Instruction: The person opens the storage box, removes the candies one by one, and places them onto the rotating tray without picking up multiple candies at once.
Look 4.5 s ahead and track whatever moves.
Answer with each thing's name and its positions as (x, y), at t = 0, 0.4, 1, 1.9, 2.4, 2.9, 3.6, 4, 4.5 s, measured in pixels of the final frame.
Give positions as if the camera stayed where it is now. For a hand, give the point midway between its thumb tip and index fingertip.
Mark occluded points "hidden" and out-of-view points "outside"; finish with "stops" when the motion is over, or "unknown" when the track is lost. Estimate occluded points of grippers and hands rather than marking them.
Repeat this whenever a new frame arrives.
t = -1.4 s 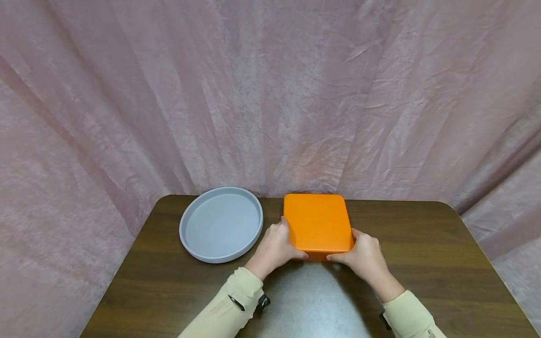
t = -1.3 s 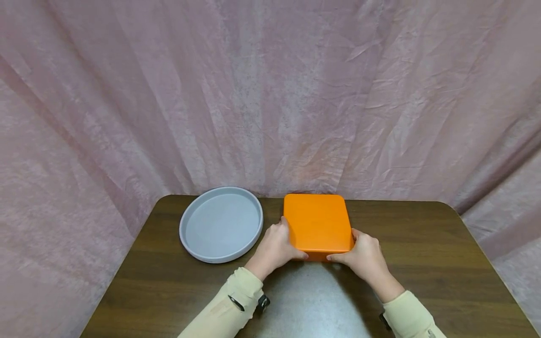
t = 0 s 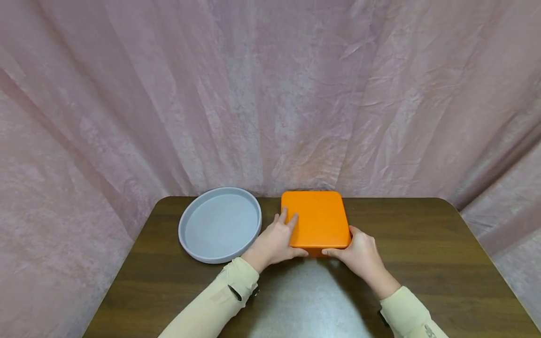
orange square box lid: (315, 220) (315, 218) (314, 218) (314, 218) (314, 217) (315, 216) (315, 211) (317, 208) (333, 193)
left hand: (299, 233) (299, 231) (300, 231) (299, 231) (297, 231) (297, 229) (284, 216) (281, 227) (279, 228)
right hand: (330, 240) (329, 240) (330, 241) (331, 242) (331, 234) (331, 233) (335, 228) (348, 215) (365, 192)

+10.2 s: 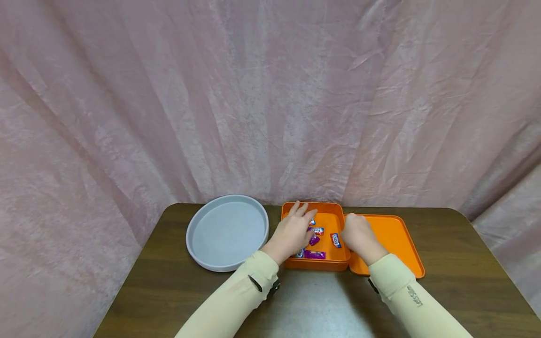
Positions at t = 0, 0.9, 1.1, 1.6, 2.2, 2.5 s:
purple wrapped candy: (314, 239) (311, 240) (310, 241) (314, 234) (291, 201) (258, 188)
left hand: (311, 221) (309, 239) (306, 236) (309, 235) (288, 200) (259, 188)

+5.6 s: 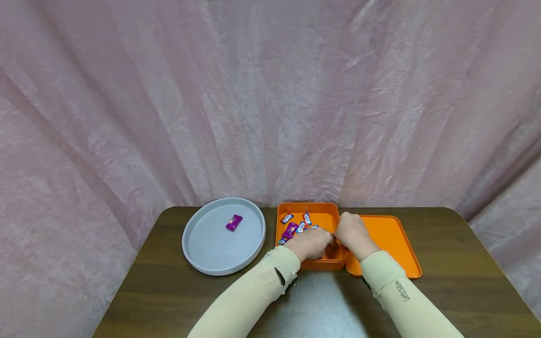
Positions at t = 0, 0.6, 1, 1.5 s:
small blue and white wrapped candy: (329, 243) (322, 246) (319, 245) (311, 224)
left hand: (326, 248) (318, 244) (316, 243) (310, 225)

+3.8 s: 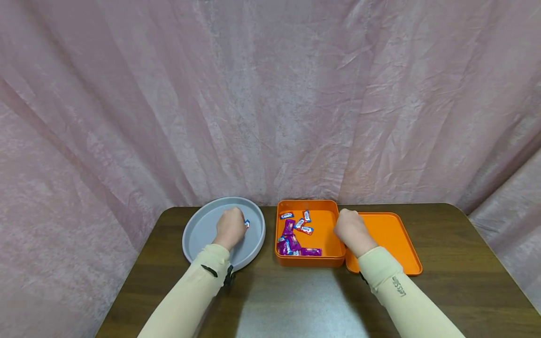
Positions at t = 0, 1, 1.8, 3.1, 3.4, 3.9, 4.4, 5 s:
purple wrapped candy: (311, 252) (311, 252) (316, 251) (305, 230) (293, 216) (268, 204) (235, 202) (208, 219)
left hand: (243, 225) (307, 218) (314, 244) (302, 229) (293, 218) (270, 205) (235, 203) (207, 220)

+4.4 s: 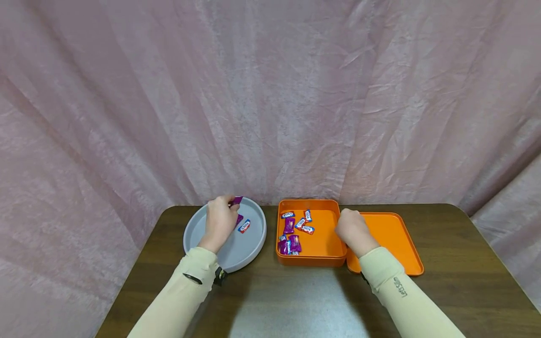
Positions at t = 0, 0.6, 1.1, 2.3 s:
purple wrapped candy: (236, 201) (209, 218) (207, 225) (202, 232)
left hand: (236, 202) (208, 219) (203, 225) (237, 203)

